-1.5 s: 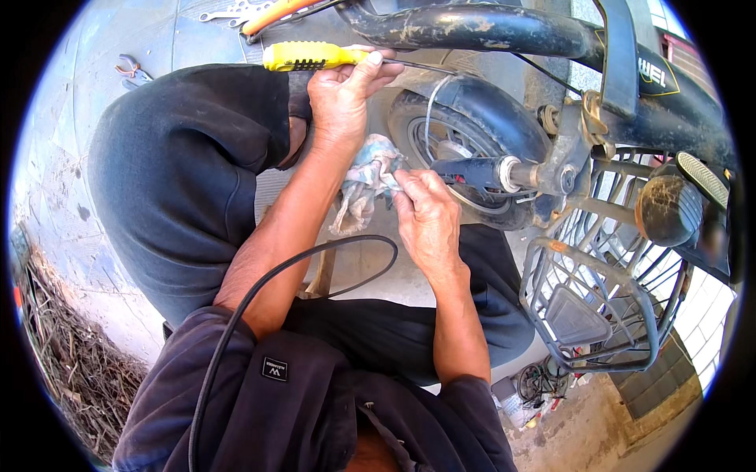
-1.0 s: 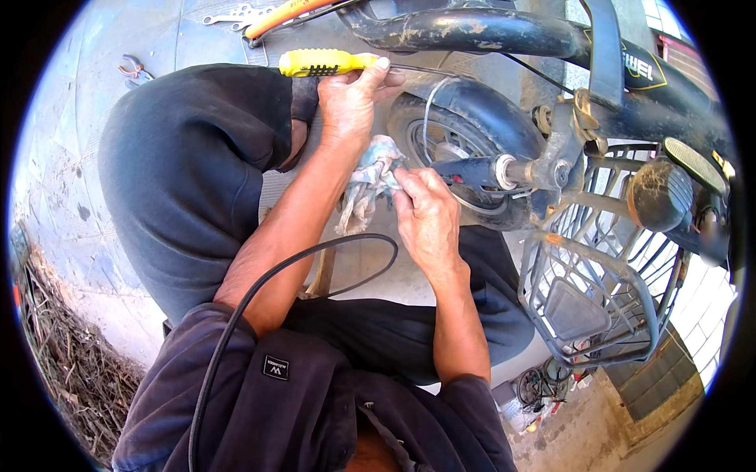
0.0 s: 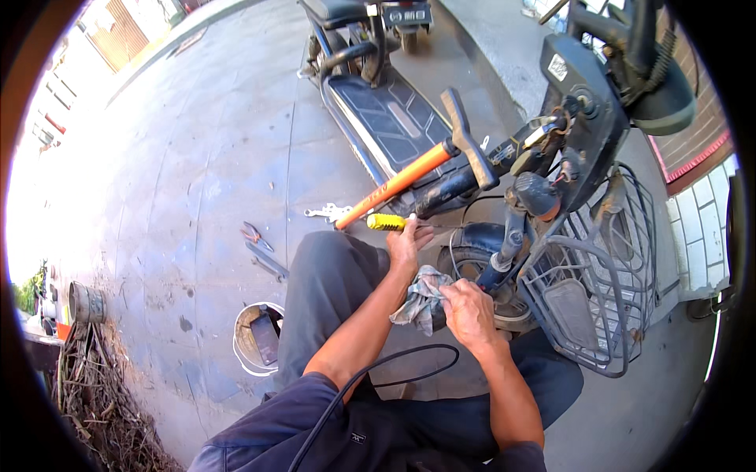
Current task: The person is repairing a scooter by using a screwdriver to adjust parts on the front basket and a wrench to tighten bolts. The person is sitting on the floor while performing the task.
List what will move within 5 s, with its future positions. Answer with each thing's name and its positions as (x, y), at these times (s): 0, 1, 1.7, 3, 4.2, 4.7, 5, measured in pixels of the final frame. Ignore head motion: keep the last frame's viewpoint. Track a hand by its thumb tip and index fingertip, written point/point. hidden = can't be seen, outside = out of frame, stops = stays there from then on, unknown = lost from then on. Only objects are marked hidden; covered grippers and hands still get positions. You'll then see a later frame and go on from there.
yellow-handled screwdriver: (398, 223) (400, 219) (408, 214) (419, 218) (541, 360) (586, 423) (590, 438)
dirty patterned rag: (422, 297) (416, 312) (415, 316) (420, 304) (458, 326) stops
wire basket lid: (638, 254) (638, 254) (638, 254) (638, 254) (638, 254) (634, 292) (630, 280)
left hand: (415, 219)/(416, 219) (414, 214)/(411, 215) (424, 212)/(418, 214) (434, 218)/(430, 213) (510, 346)/(519, 335) (653, 334)/(660, 306) (637, 330)/(633, 307)
right hand: (446, 304)/(443, 290) (447, 315)/(441, 302) (445, 315)/(438, 303) (450, 305)/(446, 301) (536, 349)/(545, 346) (606, 447)/(598, 442) (599, 462)/(593, 456)

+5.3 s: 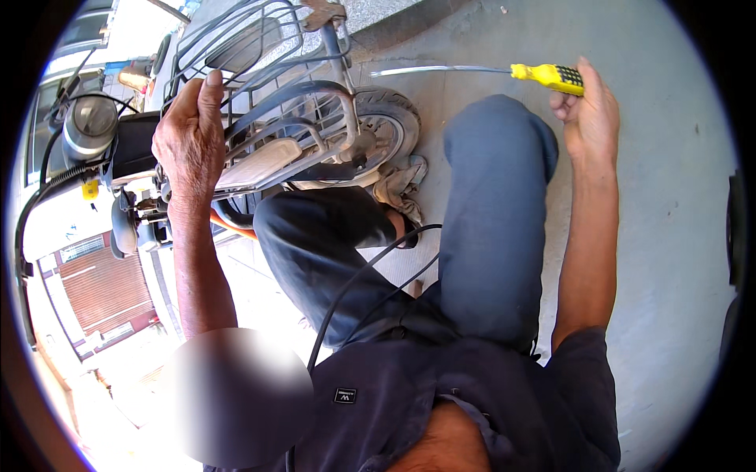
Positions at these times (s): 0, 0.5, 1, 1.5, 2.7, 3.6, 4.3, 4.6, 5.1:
yellow-handled screwdriver: (520, 72) (495, 72) (491, 79) (520, 77) (398, 117) (432, 111) (433, 108) (431, 116) (429, 109)
wire basket lid: (242, 53) (247, 45) (247, 54) (261, 64) (227, 58) (124, 115) (157, 138) (200, 98) (187, 83)
left hand: (212, 74)/(212, 102) (209, 79)/(212, 102) (212, 78)/(212, 94) (221, 92)/(222, 81) (173, 113)/(168, 119) (94, 140)/(102, 142) (133, 156)/(127, 159) (163, 171)/(147, 173) (225, 90)/(206, 89)
right hand: (581, 59)/(567, 68) (549, 63)/(536, 72) (535, 68)/(526, 79) (567, 39)/(559, 53) (361, 32)/(357, 24) (364, 11)/(357, 26) (387, 20)/(398, 37) (387, 34)/(412, 48) (396, 33)/(411, 43)

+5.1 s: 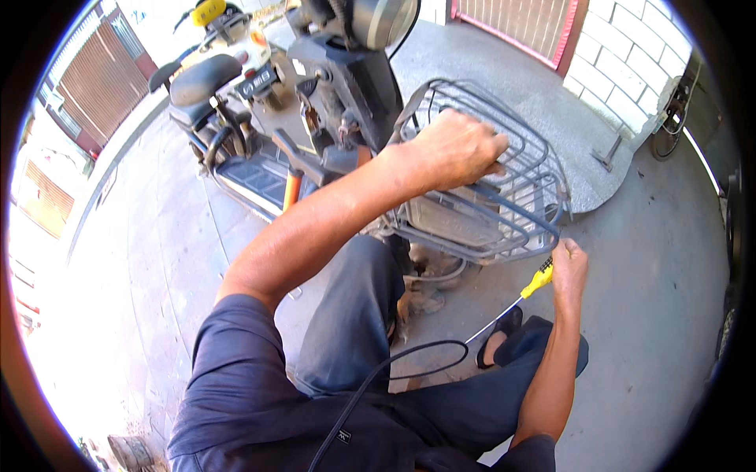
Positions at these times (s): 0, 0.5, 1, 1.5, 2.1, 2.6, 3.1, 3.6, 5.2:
yellow-handled screwdriver: (527, 291) (525, 286) (516, 280) (539, 274) (563, 248) (580, 214) (526, 125) (487, 57) (381, 124)
wire basket lid: (484, 130) (496, 140) (506, 150) (509, 153) (524, 157) (439, 45) (399, 43) (399, 54) (392, 53)
left hand: (495, 172)/(485, 151) (496, 166)/(487, 151) (489, 162)/(480, 153) (488, 155)/(478, 145) (495, 153)/(493, 139) (426, 45)/(410, 56) (373, 48)/(367, 67) (379, 74)/(368, 91) (373, 100)/(367, 115)
right hand: (556, 239)/(553, 248) (554, 235)/(551, 245) (546, 227)/(544, 228) (567, 225)/(555, 231) (585, 198)/(579, 198) (608, 157)/(597, 171) (590, 123)/(569, 132) outside/(536, 15) (377, 95)/(387, 88)

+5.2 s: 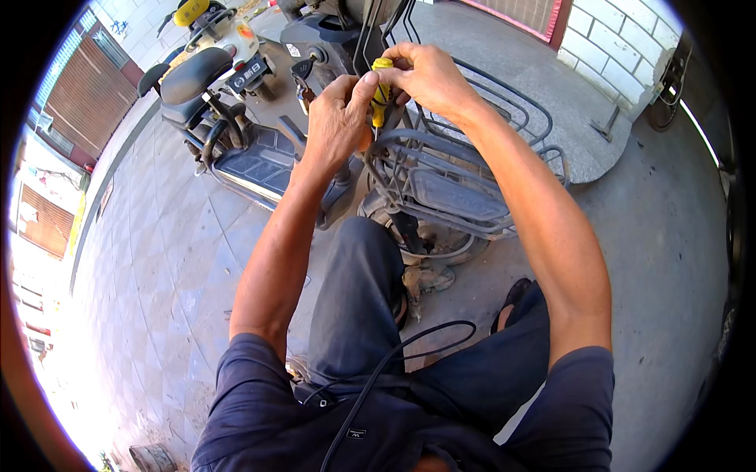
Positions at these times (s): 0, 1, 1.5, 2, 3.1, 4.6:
yellow-handled screwdriver: (379, 100) (460, 2) (391, 36) (386, 28) (397, 95) (516, 79)
wire basket lid: (385, 29) (388, 42) (376, 53) (369, 45) (409, 24) (395, 32)
left hand: (371, 76)/(364, 93) (373, 85)/(365, 101) (377, 85)/(370, 108) (377, 82)/(375, 101) (368, 124)/(365, 133) (372, 8)/(363, 20)
right hand: (373, 71)/(383, 65) outside outside (380, 7)/outside (388, 107)/(398, 69) (536, 91)/(554, 75)

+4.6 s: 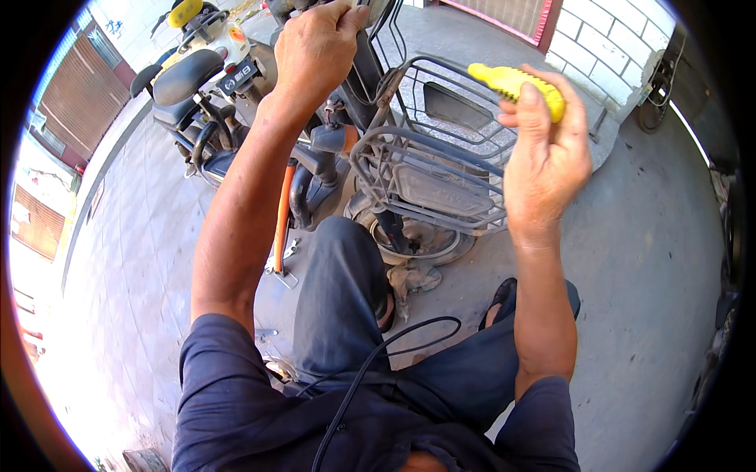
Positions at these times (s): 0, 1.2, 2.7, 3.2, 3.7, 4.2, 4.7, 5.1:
yellow-handled screwdriver: (490, 77) (408, 98) (444, 125) (446, 128) (440, 91) (418, 116) (413, 122) (418, 110)
left hand: (357, 12)/(348, 24) (359, 30)/(347, 44) (353, 35)/(351, 50) unknown
right hand: (509, 87)/(528, 71) (387, 105)/(393, 101) (472, 140)/(473, 129) (478, 152)/(480, 138) (459, 87)/(464, 83) (434, 126)/(434, 115) (394, 142)/(417, 119) (395, 127)/(425, 99)

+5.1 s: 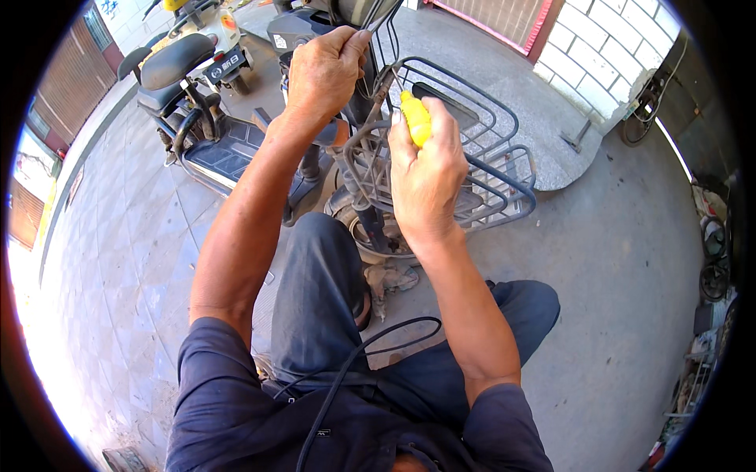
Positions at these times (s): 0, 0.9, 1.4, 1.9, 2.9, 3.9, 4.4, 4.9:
yellow-handled screwdriver: (412, 111) (368, 130) (361, 138) (351, 141) (365, 130) stops
wire basket lid: (382, 33) (397, 27) (403, 37) (387, 31) (411, 37) hidden hidden hidden
left hand: (367, 37)/(363, 49) (372, 56)/(368, 62) (380, 58)/(370, 64) (363, 59)/(355, 67) (333, 74)/(331, 86) (249, 281)/(250, 283) (273, 301)/(273, 305) (261, 283)/(259, 285)
right hand: (394, 125)/(426, 99) (341, 141)/(375, 106) (340, 149)/(369, 106) (337, 154)/(358, 109) (352, 150)/(380, 101) (426, 227)/(424, 223) (395, 232)/(396, 228) (375, 236)/(379, 231)

